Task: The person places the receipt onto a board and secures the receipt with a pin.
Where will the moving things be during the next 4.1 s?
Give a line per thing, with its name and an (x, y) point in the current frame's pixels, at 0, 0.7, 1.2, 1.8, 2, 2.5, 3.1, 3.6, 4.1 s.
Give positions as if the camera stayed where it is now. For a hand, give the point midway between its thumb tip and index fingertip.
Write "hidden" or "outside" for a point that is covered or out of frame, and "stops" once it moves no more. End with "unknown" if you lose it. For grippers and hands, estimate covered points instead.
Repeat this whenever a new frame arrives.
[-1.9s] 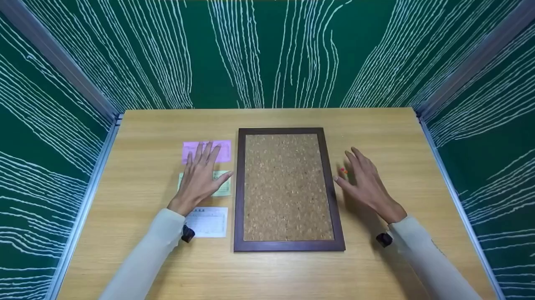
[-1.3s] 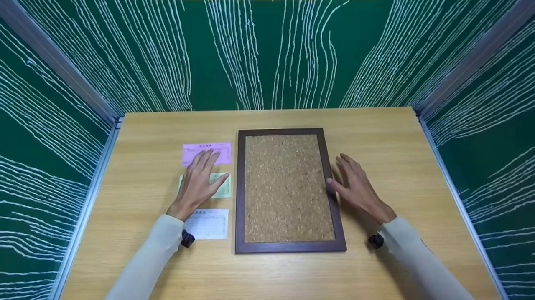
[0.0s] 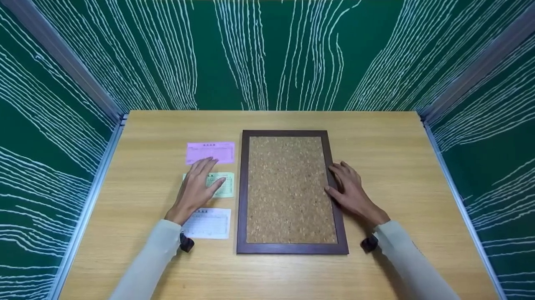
left hand: (231, 168) (227, 166) (221, 161) (213, 158) (208, 156) (201, 154) (201, 151) stops

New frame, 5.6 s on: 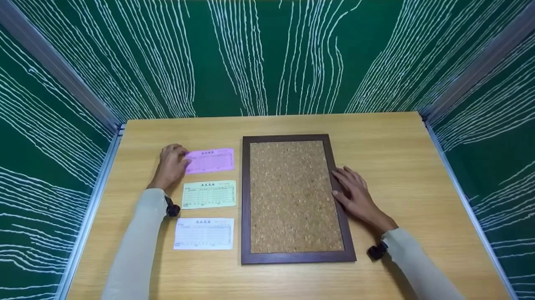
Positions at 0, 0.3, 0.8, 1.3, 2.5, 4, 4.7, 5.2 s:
left hand: (200, 154) (197, 155) (197, 155) (195, 152) (190, 147) (195, 148) (198, 148) (203, 148)

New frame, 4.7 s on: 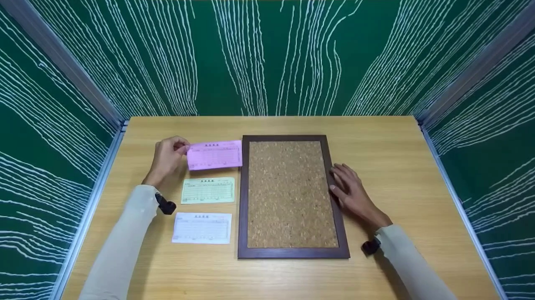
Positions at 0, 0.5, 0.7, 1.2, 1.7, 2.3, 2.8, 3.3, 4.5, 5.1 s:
pink paper receipt: (215, 155) (220, 155) (222, 155) (228, 157) (236, 159) (242, 162) (247, 163) (252, 165) (263, 168) (269, 168)
left hand: (199, 145) (203, 144) (206, 144) (212, 147) (220, 149) (227, 150) (232, 151) (236, 153) (248, 154) (253, 156)
right hand: (342, 175) (340, 173) (338, 173) (334, 171) (327, 171) (322, 171) (314, 171) (308, 172) (299, 173) (303, 175)

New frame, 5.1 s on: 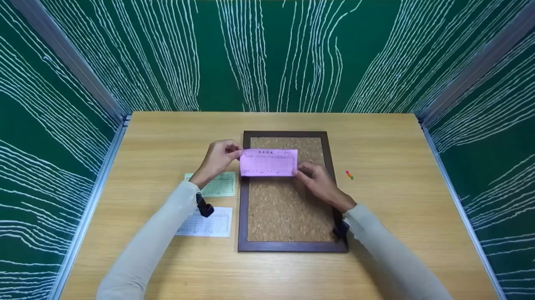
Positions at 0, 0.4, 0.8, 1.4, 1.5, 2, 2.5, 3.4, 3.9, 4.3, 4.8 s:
pink paper receipt: (269, 163) (274, 161) (278, 163) (281, 164) (282, 164) (286, 164) stops
left hand: (254, 151) (258, 151) (262, 152) (266, 154) (267, 154) (270, 154) (274, 151) stops
right hand: (303, 171) (309, 169) (313, 169) (317, 171) (317, 172) (320, 172) stops

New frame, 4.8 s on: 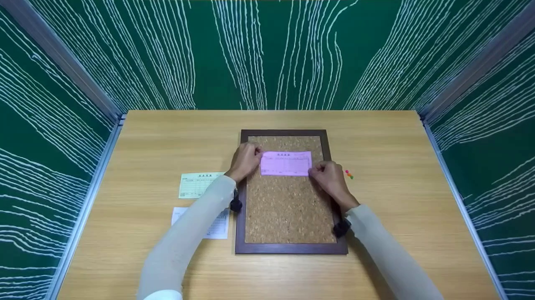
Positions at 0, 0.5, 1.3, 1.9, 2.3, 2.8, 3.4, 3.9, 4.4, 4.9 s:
right hand: (323, 171) (324, 172) (323, 171) (324, 171) (327, 168) (345, 165) (363, 162) (367, 163) stops

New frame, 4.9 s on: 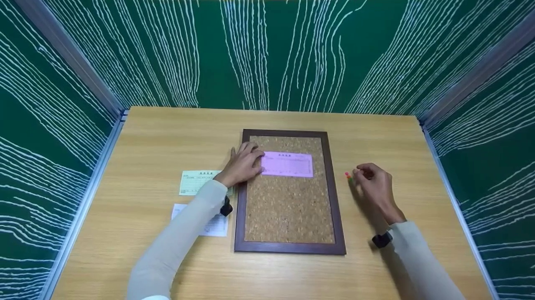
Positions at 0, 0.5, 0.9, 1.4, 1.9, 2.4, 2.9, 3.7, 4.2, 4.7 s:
green push pin: (353, 180) (353, 180) hidden hidden hidden (352, 179) (353, 178) (351, 175) (346, 169) (341, 166)
right hand: (367, 168) (364, 171) (362, 173) (361, 173) (360, 176) (362, 177) (362, 178) (362, 174) (356, 168) (352, 165)

